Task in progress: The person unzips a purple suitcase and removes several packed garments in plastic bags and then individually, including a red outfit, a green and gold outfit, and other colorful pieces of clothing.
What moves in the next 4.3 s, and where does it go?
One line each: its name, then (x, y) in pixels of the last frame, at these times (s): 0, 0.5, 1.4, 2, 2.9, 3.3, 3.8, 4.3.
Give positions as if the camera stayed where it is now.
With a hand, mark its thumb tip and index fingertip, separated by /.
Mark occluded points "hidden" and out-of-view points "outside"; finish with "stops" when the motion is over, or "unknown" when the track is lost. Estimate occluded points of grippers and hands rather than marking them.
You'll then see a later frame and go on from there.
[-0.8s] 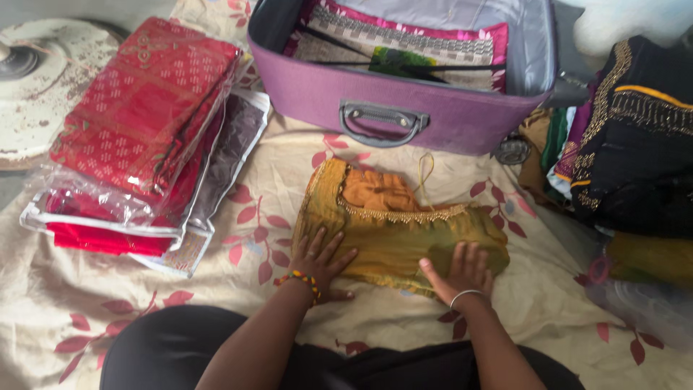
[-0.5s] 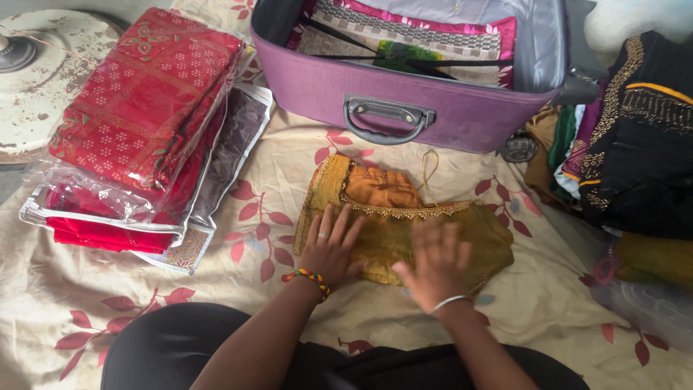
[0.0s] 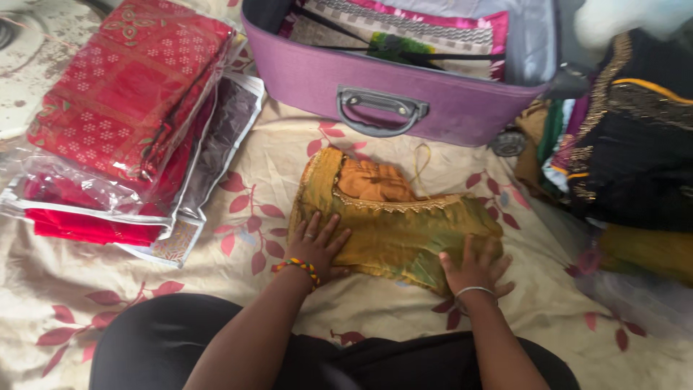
mustard green blouse with gold trim: (392, 225) (394, 232) (348, 220) (351, 215) (337, 214) (336, 217) (344, 214) (349, 215)
left hand: (351, 273)/(349, 228) (360, 250)/(339, 214) (322, 217)/(304, 193) (324, 228)/(299, 198) (356, 258)/(348, 212) (328, 204)/(334, 203) (335, 227)/(331, 220) (335, 206)/(317, 186)
right hand: (441, 255)/(474, 236) (460, 260)/(468, 252) (383, 248)/(397, 242) (403, 241)/(409, 237) (597, 223)/(592, 211) (344, 255)/(346, 218) (387, 248)/(399, 230) (387, 227)/(392, 230)

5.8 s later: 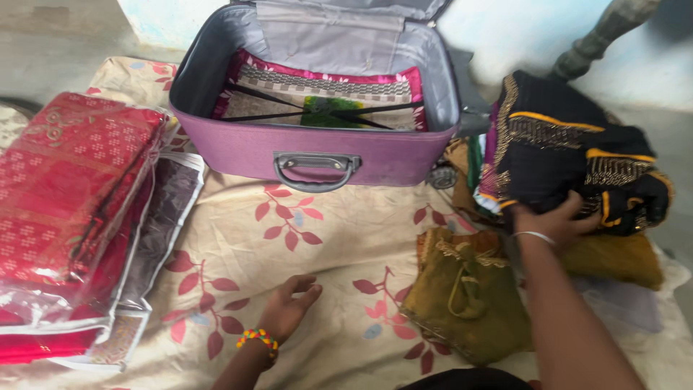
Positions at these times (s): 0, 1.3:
black garment with gold embroidery: (574, 152) (589, 155)
left hand: (316, 288)/(311, 278) (290, 261)/(302, 262)
right hand: (519, 205)/(576, 198) (622, 162)/(602, 145)

